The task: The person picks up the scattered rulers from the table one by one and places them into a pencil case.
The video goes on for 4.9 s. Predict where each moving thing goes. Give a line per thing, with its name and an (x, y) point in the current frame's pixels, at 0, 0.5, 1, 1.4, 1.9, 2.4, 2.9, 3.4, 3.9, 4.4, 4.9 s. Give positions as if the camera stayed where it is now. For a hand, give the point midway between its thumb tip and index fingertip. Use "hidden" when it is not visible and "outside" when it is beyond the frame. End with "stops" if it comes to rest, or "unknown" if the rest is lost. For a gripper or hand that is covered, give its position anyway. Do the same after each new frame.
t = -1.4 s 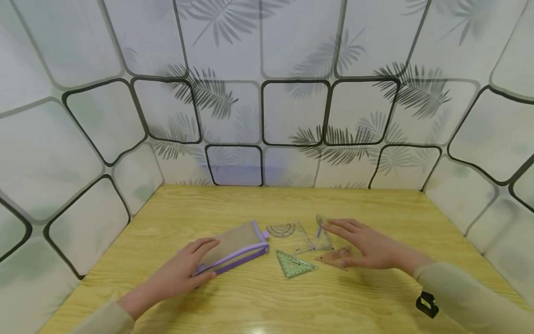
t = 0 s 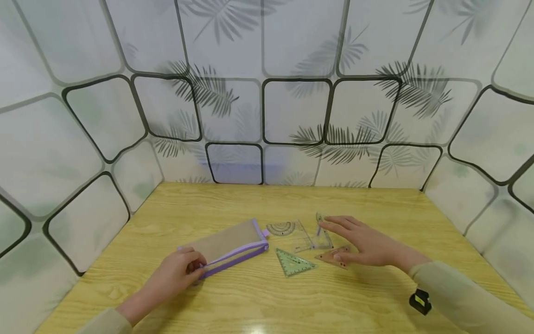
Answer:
left hand: (206, 268) (209, 270) (210, 272) (211, 272) (212, 269) (216, 269) (222, 268) (224, 265) stops
right hand: (327, 239) (325, 227) (325, 220) (322, 220) (321, 217) (319, 212) (318, 212) (323, 214) (324, 218) (328, 220) (329, 219)

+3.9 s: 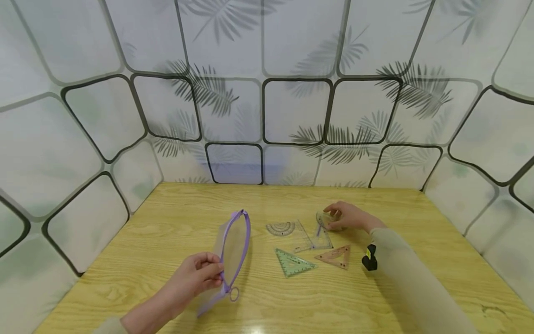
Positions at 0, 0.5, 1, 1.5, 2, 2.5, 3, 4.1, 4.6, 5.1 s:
large clear protractor: (330, 221) (331, 222) (332, 222) (333, 222) (332, 222) (326, 222) (310, 224) (278, 227) (263, 229) (254, 232)
right hand: (324, 218) (328, 220) (329, 219) (332, 215) (330, 215) (326, 213) (312, 217) (282, 220) (269, 223) (263, 224)

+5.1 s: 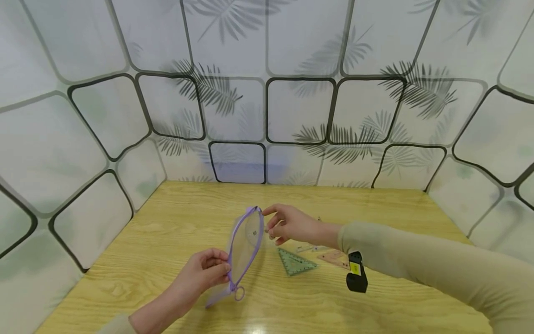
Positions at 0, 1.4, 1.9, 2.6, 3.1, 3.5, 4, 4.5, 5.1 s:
large clear protractor: (258, 229) (253, 238) (249, 250) (246, 254) (246, 255) (247, 254) (247, 255) (247, 255) hidden
right hand: (266, 222) (260, 227) (262, 228) (264, 227) (272, 219) (281, 220) (292, 219) (300, 228) (313, 239)

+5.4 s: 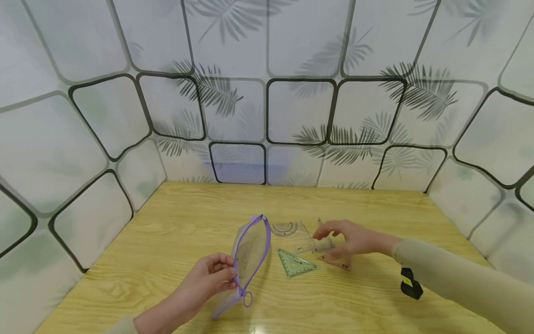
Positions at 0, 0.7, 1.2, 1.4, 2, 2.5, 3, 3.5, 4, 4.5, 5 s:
orange translucent triangle ruler: (340, 261) (340, 261) (340, 261) (340, 261) (337, 259) (339, 260) (339, 260) (340, 260) (342, 262) (347, 270) (343, 269)
right hand: (318, 244) (327, 252) (332, 259) (334, 260) (336, 262) (336, 263) (336, 264) (338, 261) (340, 261) (340, 261) (337, 258)

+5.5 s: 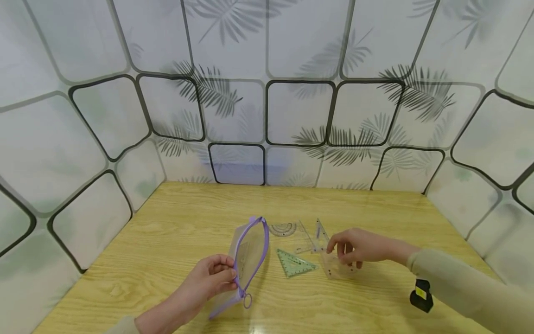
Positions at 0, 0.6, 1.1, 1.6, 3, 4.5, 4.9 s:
orange translucent triangle ruler: (337, 266) (327, 260) (318, 257) (307, 253) (283, 247) (257, 248) (253, 251)
right hand: (332, 256) (324, 250) (316, 248) (307, 245) (280, 238) (260, 239) (256, 241)

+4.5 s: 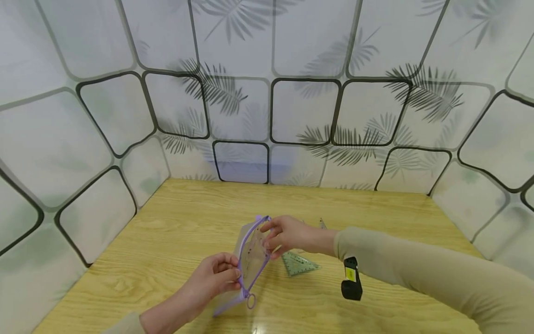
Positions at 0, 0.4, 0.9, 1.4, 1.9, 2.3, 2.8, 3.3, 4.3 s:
right hand: (263, 238) (260, 240) (263, 243) (266, 241) (270, 242) (273, 247) (271, 257) (271, 255) (265, 244)

